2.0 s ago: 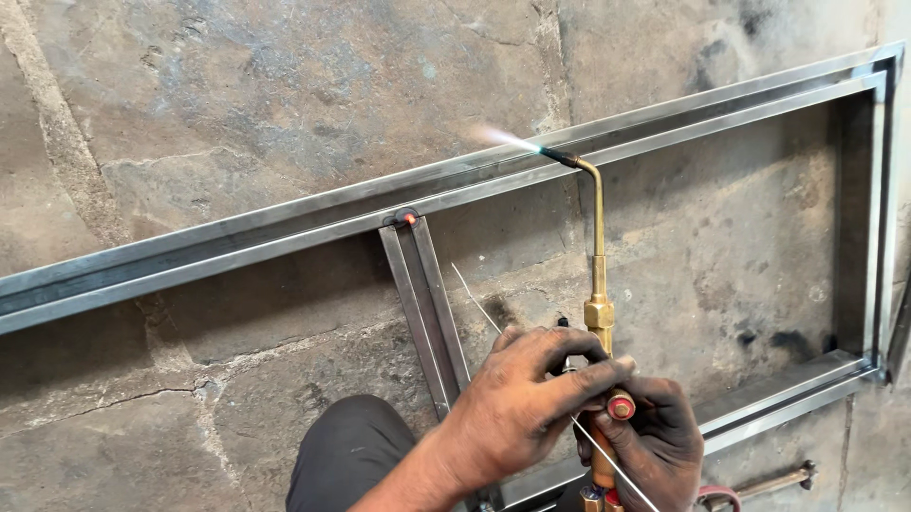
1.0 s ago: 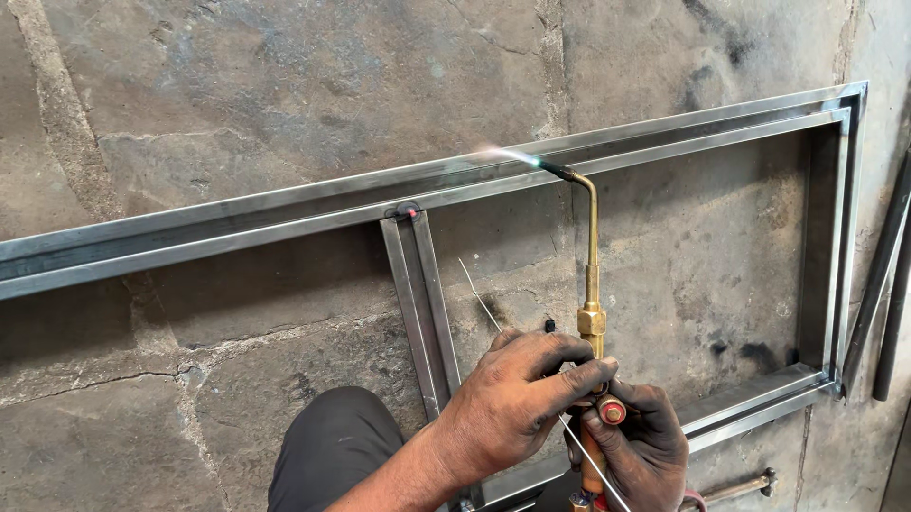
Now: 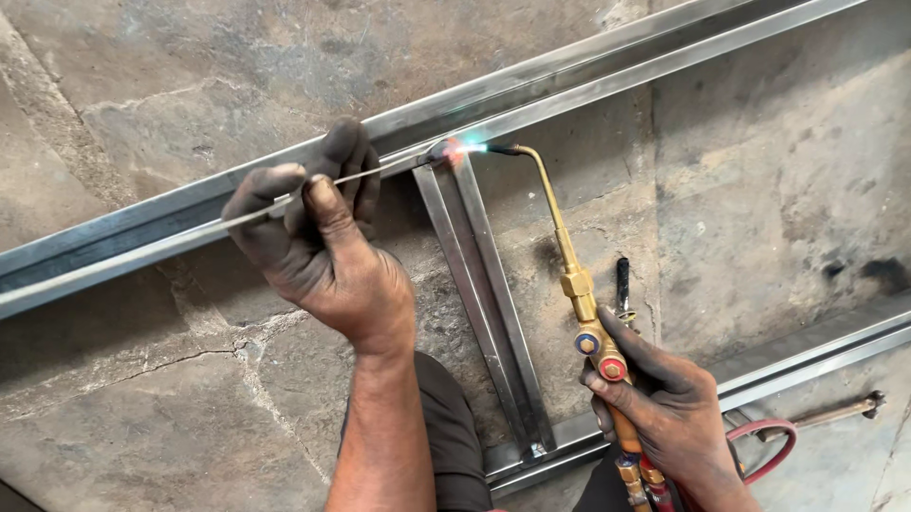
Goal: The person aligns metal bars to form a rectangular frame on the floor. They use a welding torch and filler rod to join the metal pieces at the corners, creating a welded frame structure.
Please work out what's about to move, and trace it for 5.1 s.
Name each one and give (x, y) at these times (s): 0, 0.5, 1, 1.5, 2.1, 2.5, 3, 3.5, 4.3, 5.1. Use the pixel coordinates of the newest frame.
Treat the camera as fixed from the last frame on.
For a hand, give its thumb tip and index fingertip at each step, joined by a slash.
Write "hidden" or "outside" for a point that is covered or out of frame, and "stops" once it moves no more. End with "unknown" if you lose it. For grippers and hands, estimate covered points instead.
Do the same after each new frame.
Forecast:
brass welding torch: (576, 283) (571, 289) (567, 288) (567, 291) (564, 293) (564, 294) (564, 295) (563, 296) (564, 297) (565, 304)
thin filler rod: (214, 228) (233, 195) (246, 192) (251, 188) (251, 190) (254, 191) (256, 192) (257, 193) (256, 192) (244, 197)
left hand: (318, 192)/(290, 181) (333, 173)/(312, 163) (337, 172)/(315, 161) (339, 172)/(312, 159) (338, 174)/(309, 163) (343, 174)/(321, 163) (345, 174)/(324, 162) (347, 176)/(327, 167) (344, 175)/(324, 166) (339, 181)/(318, 171)
right hand: (595, 382)/(604, 316) (590, 386)/(597, 314) (590, 384)/(597, 315) (586, 388)/(595, 333) (590, 391)/(591, 341) (589, 391)/(591, 341) (588, 391)/(590, 344) (590, 391)/(590, 343) (589, 394)/(590, 346) (584, 400)/(590, 351)

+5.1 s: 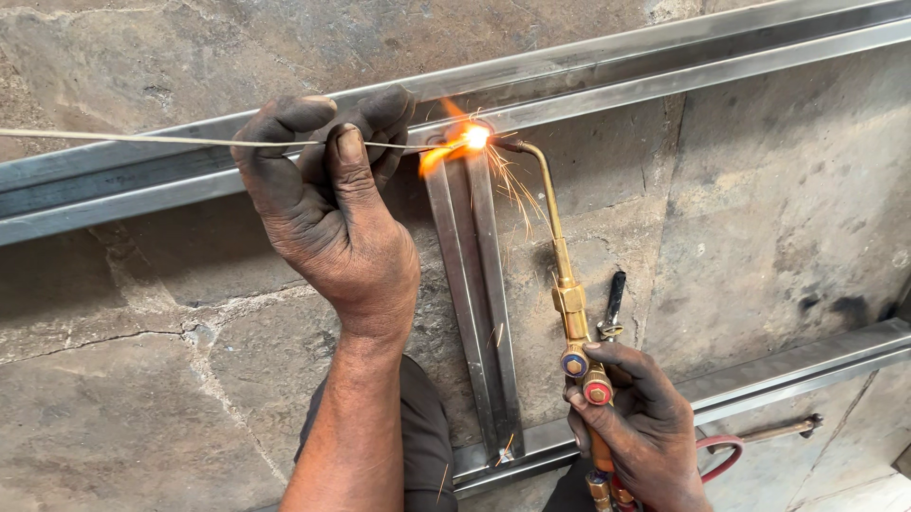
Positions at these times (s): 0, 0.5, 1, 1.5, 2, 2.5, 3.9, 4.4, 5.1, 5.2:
thin filler rod: (225, 142) (219, 133) (221, 130) (230, 117) (230, 114) (231, 115) (223, 112) (228, 114) (229, 125) (230, 125)
left hand: (351, 136)/(326, 120) (341, 131)/(316, 116) (338, 127)/(305, 113) (375, 129)/(334, 115) (382, 128)/(352, 123) (382, 129)/(354, 127) (384, 128)/(355, 126) (386, 129)/(358, 129) (382, 135)/(347, 128) (380, 134)/(349, 130)

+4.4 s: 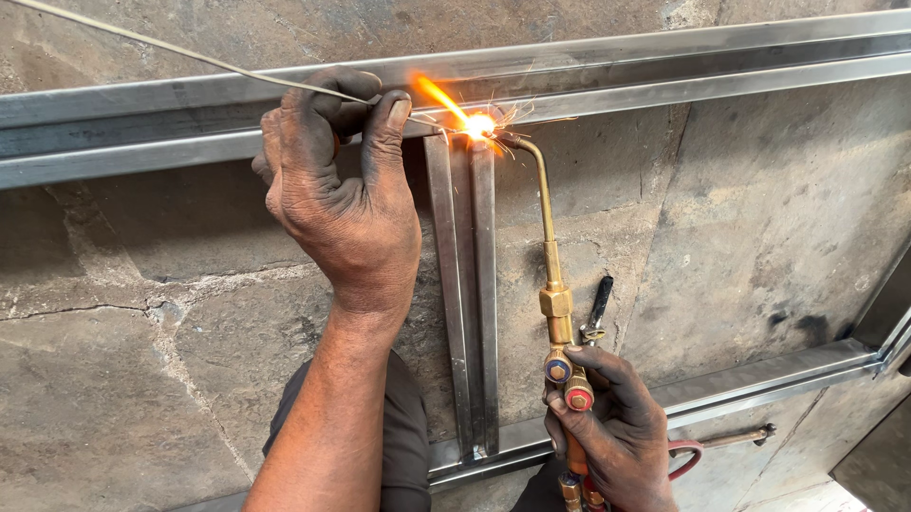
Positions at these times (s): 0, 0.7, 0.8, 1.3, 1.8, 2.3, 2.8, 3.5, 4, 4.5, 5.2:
brass welding torch: (555, 302) (555, 302) (555, 302) (555, 302) (582, 303) (563, 298) (563, 298) (554, 308) (555, 304) (553, 304) (544, 303)
thin filler rod: (235, 70) (235, 82) (236, 82) (238, 83) (242, 89) (277, 69) (271, 65) (250, 92) (203, 76) (201, 81) (215, 74)
left hand: (405, 107)/(375, 103) (400, 112)/(364, 100) (398, 111)/(366, 102) (399, 111)/(373, 108) (407, 110)/(381, 108) (428, 111)/(404, 105) (429, 110)/(403, 103) (415, 111)/(383, 93) (408, 111)/(372, 92) (393, 106)/(364, 94) (389, 110)/(361, 104)
right hand: (561, 402)/(570, 352) (560, 403)/(569, 354) (561, 402)/(569, 353) (559, 403)/(568, 354) (576, 406)/(605, 345) (561, 400)/(576, 350) (562, 399)/(577, 349) (563, 409)/(572, 362) (557, 406)/(568, 358) (554, 404)/(565, 356) (552, 401)/(557, 355)

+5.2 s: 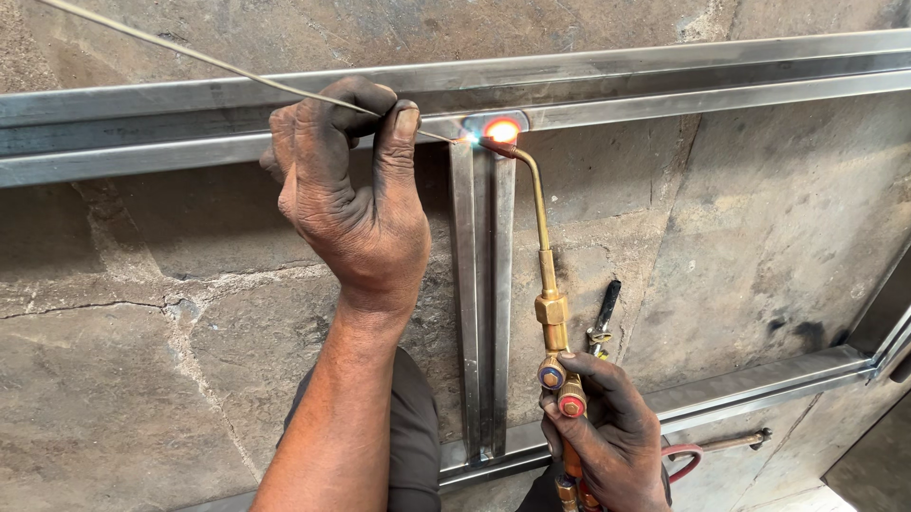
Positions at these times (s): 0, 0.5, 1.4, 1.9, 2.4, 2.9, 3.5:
thin filler rod: (249, 75) (264, 81) (271, 88) (280, 92) (274, 93) (283, 96) (296, 100)
left hand: (415, 115)/(389, 109) (418, 115)/(395, 111) (419, 118)/(395, 114) (421, 121)/(394, 113) (411, 121)/(387, 117) (408, 123)/(382, 115) (402, 125)/(370, 115)

